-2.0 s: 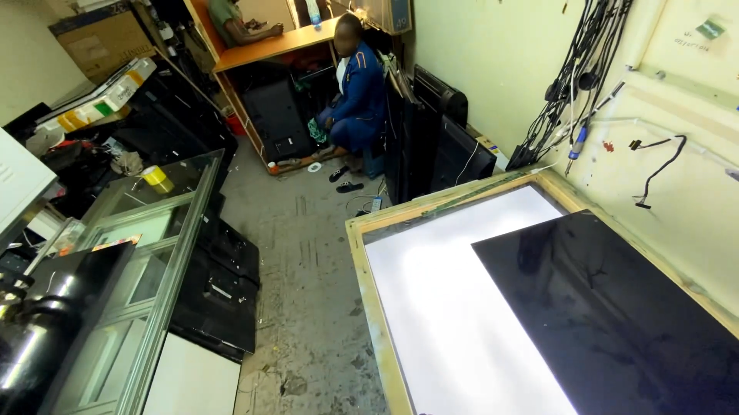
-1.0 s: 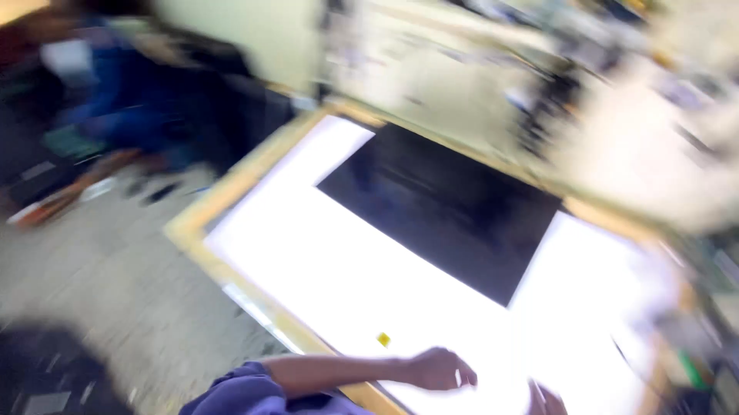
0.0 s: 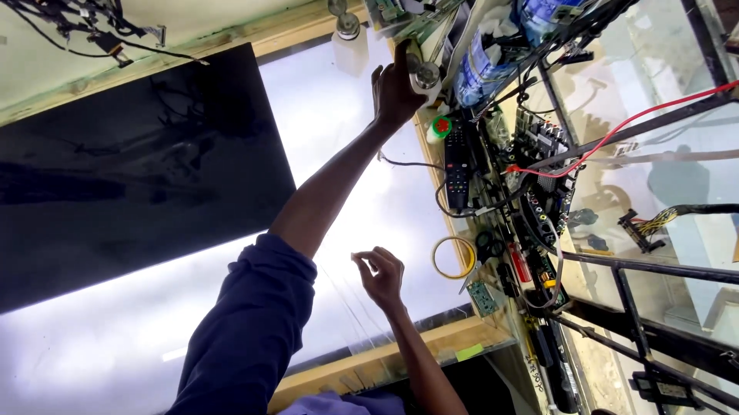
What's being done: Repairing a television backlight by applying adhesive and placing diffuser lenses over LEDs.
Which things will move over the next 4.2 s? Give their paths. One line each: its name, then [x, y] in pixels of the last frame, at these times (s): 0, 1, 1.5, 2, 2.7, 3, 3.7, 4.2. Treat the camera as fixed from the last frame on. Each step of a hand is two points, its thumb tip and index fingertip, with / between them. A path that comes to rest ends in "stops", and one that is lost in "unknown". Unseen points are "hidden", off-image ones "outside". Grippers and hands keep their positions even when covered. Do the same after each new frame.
clear pump dispenser bottle with metal flip lid: [424, 80] [399, 216] [391, 218] stops
small round white pad: [353, 256] [413, 240] hidden hidden hidden hidden hidden hidden
left hand: [420, 98]/[408, 41] [398, 237]/[379, 179] [286, 345]/[270, 312] [244, 390]/[233, 366] [230, 398]/[228, 378] [225, 400]/[223, 382] [224, 404]/[222, 387] [225, 406]/[224, 390]
right hand: [356, 254]/[355, 260] [414, 236]/[414, 238] [398, 215]/[398, 217] stops

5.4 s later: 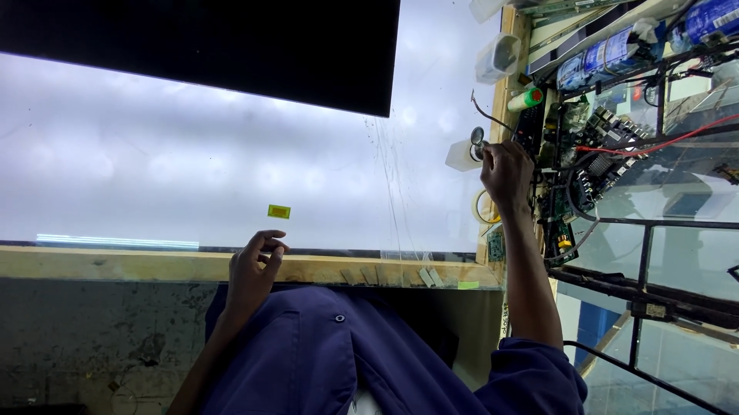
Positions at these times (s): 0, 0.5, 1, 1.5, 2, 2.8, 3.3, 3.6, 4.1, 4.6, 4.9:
left hand: [279, 249]/[285, 236] [279, 249]/[285, 236] [279, 250]/[286, 237] [293, 245]/[298, 232] [451, 178]/[457, 131] [470, 167]/[467, 142] stops

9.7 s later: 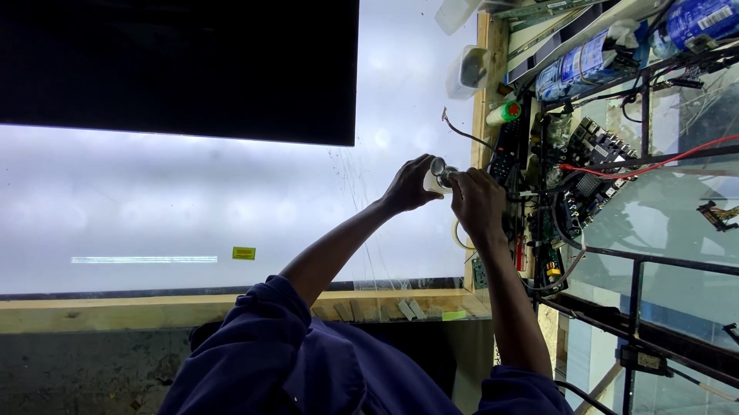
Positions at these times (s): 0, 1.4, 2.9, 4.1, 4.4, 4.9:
small round white pad: hidden hidden hidden [464, 191] [455, 206] [450, 207]
left hand: [444, 198]/[439, 169] [446, 196]/[437, 171] [458, 199]/[452, 176] [435, 213]/[444, 159] [440, 204]/[439, 171] [440, 207]/[438, 182]
right hand: [451, 177]/[452, 180] [452, 175]/[454, 178] [459, 181]/[459, 187] [471, 194]/[467, 192] [460, 207]/[458, 207] [452, 205]/[454, 208]

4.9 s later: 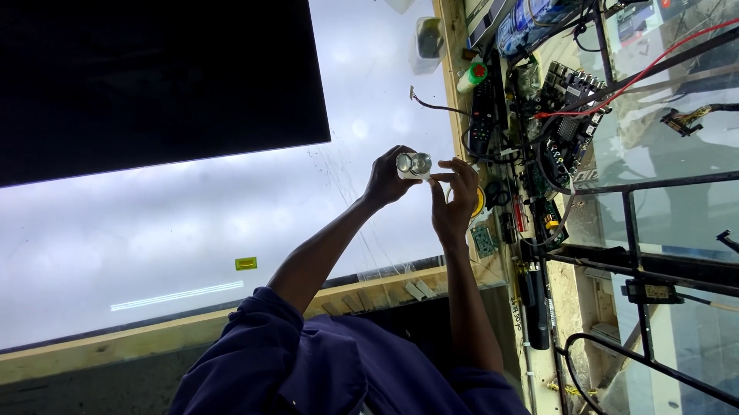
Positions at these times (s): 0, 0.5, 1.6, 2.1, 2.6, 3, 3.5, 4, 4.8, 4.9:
translucent pump dispenser bottle with metal flip lid: [400, 5] [400, 5] [400, 5] [400, 5] [400, 5] [400, 5] [400, 5] [400, 5] [400, 5] outside
small round white pad: [428, 179] hidden hidden hidden [448, 169] [439, 207] [406, 213] [377, 219] stops
left hand: [425, 183]/[417, 158] [424, 181]/[416, 159] [421, 185]/[415, 154] [424, 185]/[416, 151] [416, 192]/[412, 146] [387, 198]/[383, 175] [377, 235]/[374, 231] [337, 224]/[338, 228] stops
right hand: [431, 177]/[432, 179] [419, 160]/[421, 166] [419, 161]/[421, 166] [421, 163]/[421, 167] [448, 173]/[447, 171] [443, 211]/[435, 210] [382, 237]/[376, 236] [372, 230]/[370, 222] outside outside

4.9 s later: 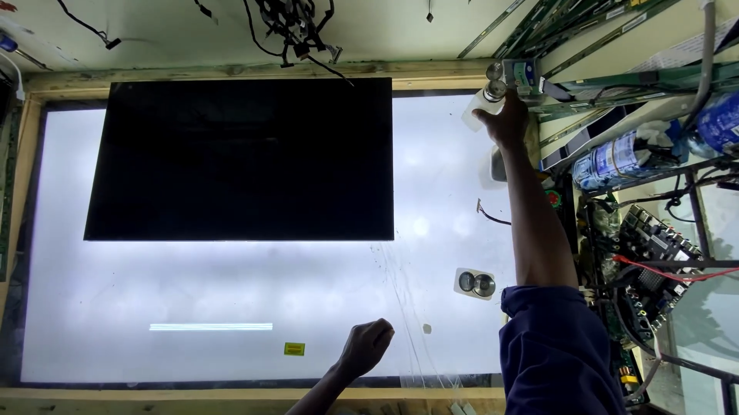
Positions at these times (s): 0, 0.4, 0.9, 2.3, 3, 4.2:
clear pump dispenser bottle with metal flip lid: [475, 284] [475, 284] [475, 284] [473, 297] [474, 299] [476, 334]
translucent pump dispenser bottle with metal flip lid: [485, 105] [475, 116] [512, 207] [519, 290] stops
left hand: [391, 331]/[386, 337] [391, 332]/[387, 337] [392, 328]/[391, 332] [470, 316]/[479, 281] [476, 320]/[473, 281] [461, 342]/[490, 317]
right hand: [472, 110]/[500, 90] [464, 122]/[483, 108] [500, 214]/[525, 197] [488, 319]/[496, 297] [457, 305]/[487, 301] [474, 351]/[488, 332]

